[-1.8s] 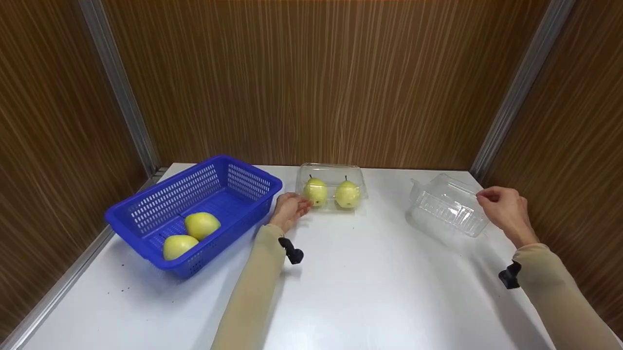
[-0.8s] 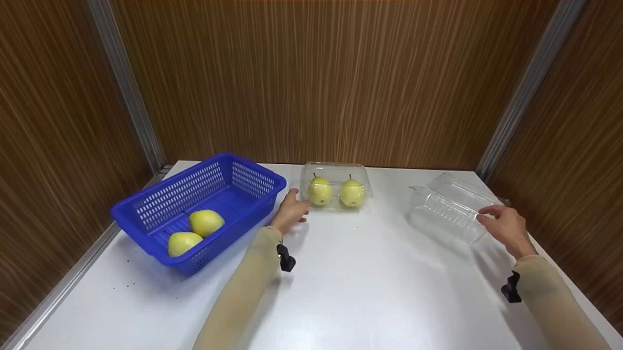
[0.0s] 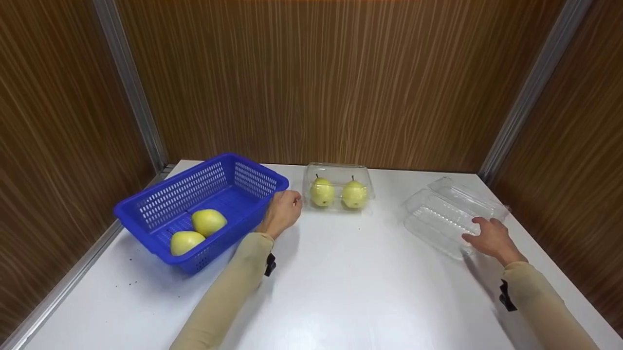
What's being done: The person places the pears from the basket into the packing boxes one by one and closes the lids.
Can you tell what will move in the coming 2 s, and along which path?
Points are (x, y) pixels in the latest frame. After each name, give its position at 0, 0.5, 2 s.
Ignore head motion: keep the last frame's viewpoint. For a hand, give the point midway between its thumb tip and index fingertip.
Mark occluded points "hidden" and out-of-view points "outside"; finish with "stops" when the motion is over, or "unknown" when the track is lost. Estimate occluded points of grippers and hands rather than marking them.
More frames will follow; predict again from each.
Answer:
clear plastic clamshell box: (454, 217) (452, 218) (442, 230)
left hand: (307, 198) (286, 196) (279, 199)
right hand: (474, 226) (485, 224) (462, 231)

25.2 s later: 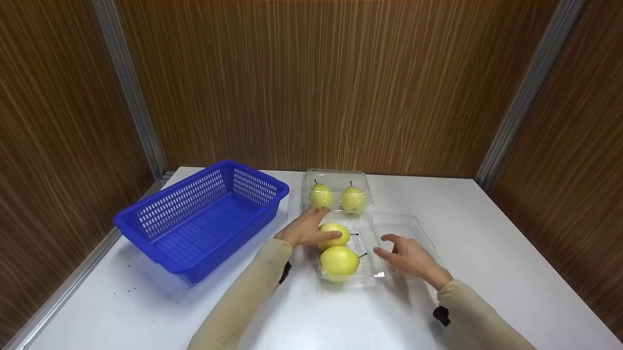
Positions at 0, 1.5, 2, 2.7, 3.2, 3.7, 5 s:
clear plastic clamshell box: (375, 250) (377, 245) (375, 240) (353, 239) (349, 243) (349, 247) (344, 247)
yellow pear: (339, 262) (339, 262) (339, 262) (339, 262) (339, 262) (339, 262) (355, 259)
left hand: (341, 218) (321, 216) (321, 212) (320, 213) (318, 214) (320, 208) (308, 225)
right hand: (385, 241) (436, 217) (433, 197) (373, 221) (344, 247) (335, 264) (365, 259)

